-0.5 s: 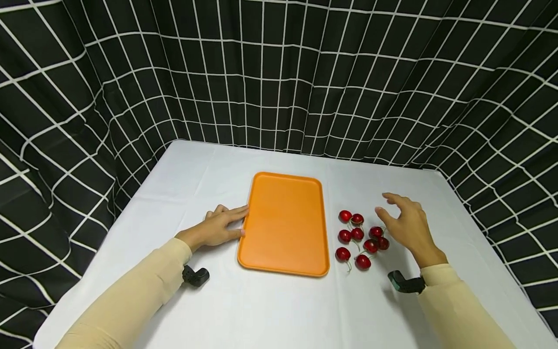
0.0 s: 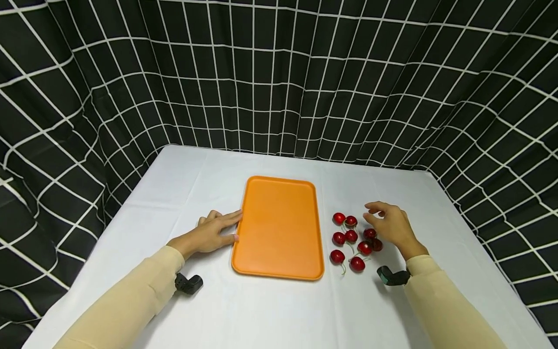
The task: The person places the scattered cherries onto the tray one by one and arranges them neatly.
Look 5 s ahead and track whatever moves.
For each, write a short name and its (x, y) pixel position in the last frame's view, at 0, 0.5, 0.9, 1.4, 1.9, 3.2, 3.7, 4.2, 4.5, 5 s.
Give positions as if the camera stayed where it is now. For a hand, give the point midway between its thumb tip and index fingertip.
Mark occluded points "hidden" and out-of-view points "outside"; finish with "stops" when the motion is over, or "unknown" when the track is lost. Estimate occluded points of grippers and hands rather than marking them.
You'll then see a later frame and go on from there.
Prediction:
red cherry: (377, 244) (377, 244) (377, 244) (379, 244) (385, 237) (287, 172) (263, 182) (257, 181) stops
right hand: (371, 211) (382, 219) (383, 227) (390, 239) (395, 234) (301, 174) (275, 181) (269, 182) (268, 182) (270, 178)

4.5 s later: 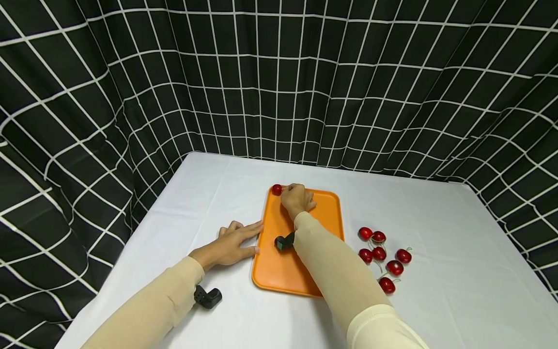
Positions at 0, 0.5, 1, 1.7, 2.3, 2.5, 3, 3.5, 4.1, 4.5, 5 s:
red cherry: (403, 256) (403, 256) (403, 256) (403, 256) (403, 256) (403, 256) (407, 254) (409, 243) (395, 211) (348, 189) (308, 182)
right hand: (290, 191) (292, 187) (328, 167) (419, 182) (423, 226) (418, 237) (414, 246) (421, 240) (406, 205) (361, 185) (321, 179)

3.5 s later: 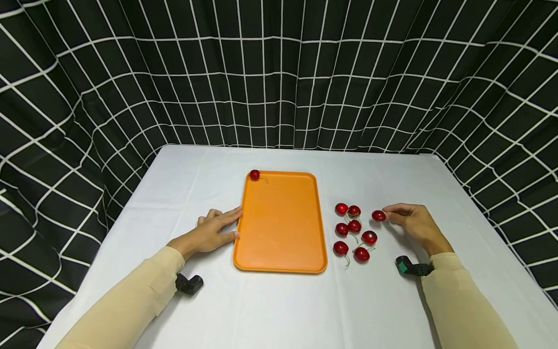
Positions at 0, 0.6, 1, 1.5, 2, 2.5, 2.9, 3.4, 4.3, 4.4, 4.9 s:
red cherry: (378, 215) (362, 185) (317, 169) (280, 165) (258, 177) (252, 183) stops
right hand: (391, 212) (374, 180) (330, 164) (293, 162) (271, 175) (266, 180) (264, 181) (265, 182) (264, 183) (264, 183) (287, 159)

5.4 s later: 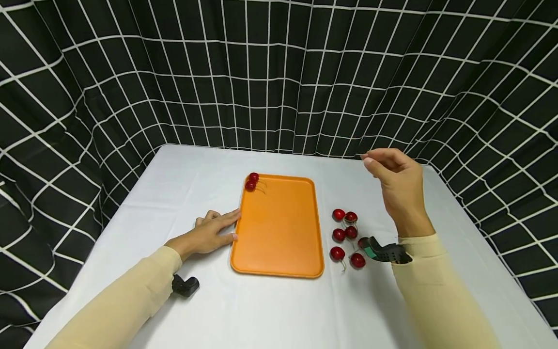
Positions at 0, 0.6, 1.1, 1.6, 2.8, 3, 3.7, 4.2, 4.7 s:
red cherry: (357, 261) (357, 261) (357, 261) (359, 261) (341, 201) (325, 187) (267, 178) (252, 192) (247, 195)
right hand: (371, 157) (386, 220) (373, 249) (371, 257) (359, 203) (342, 190) (282, 181) (266, 193) (262, 196)

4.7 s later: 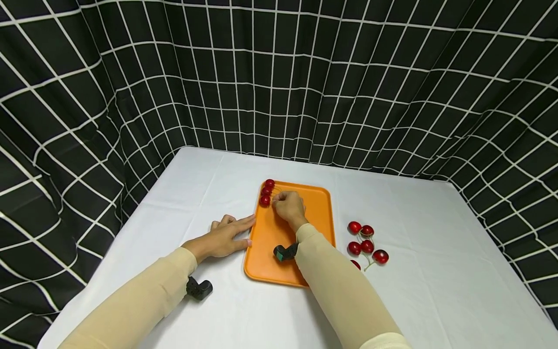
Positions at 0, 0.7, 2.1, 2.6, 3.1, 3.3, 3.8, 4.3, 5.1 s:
red cherry: (356, 265) (356, 265) (356, 265) (356, 265) (356, 265) (355, 268) (355, 268) (355, 268) (357, 249)
right hand: (278, 203) (279, 201) (383, 234) (372, 264) (367, 277) (370, 277) (371, 278) (369, 276) (371, 256)

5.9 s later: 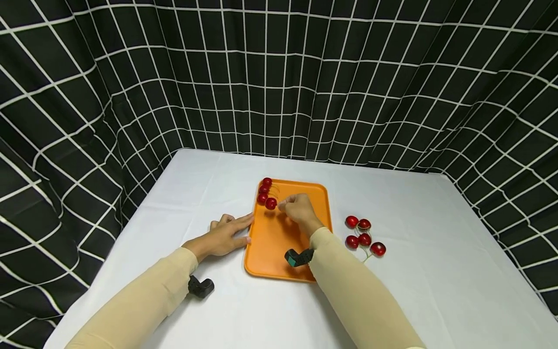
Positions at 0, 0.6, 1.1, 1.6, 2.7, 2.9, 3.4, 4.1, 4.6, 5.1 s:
red cherry: (271, 204) (261, 208) stops
red cherry: (378, 249) (378, 249) (378, 249) (378, 249) (378, 249) (376, 247) (375, 249) (376, 248) (375, 236) (313, 216)
right hand: (284, 208) (274, 211) (275, 209) (283, 203) (395, 238) (395, 240) (387, 243) (383, 250) (380, 236) (320, 216)

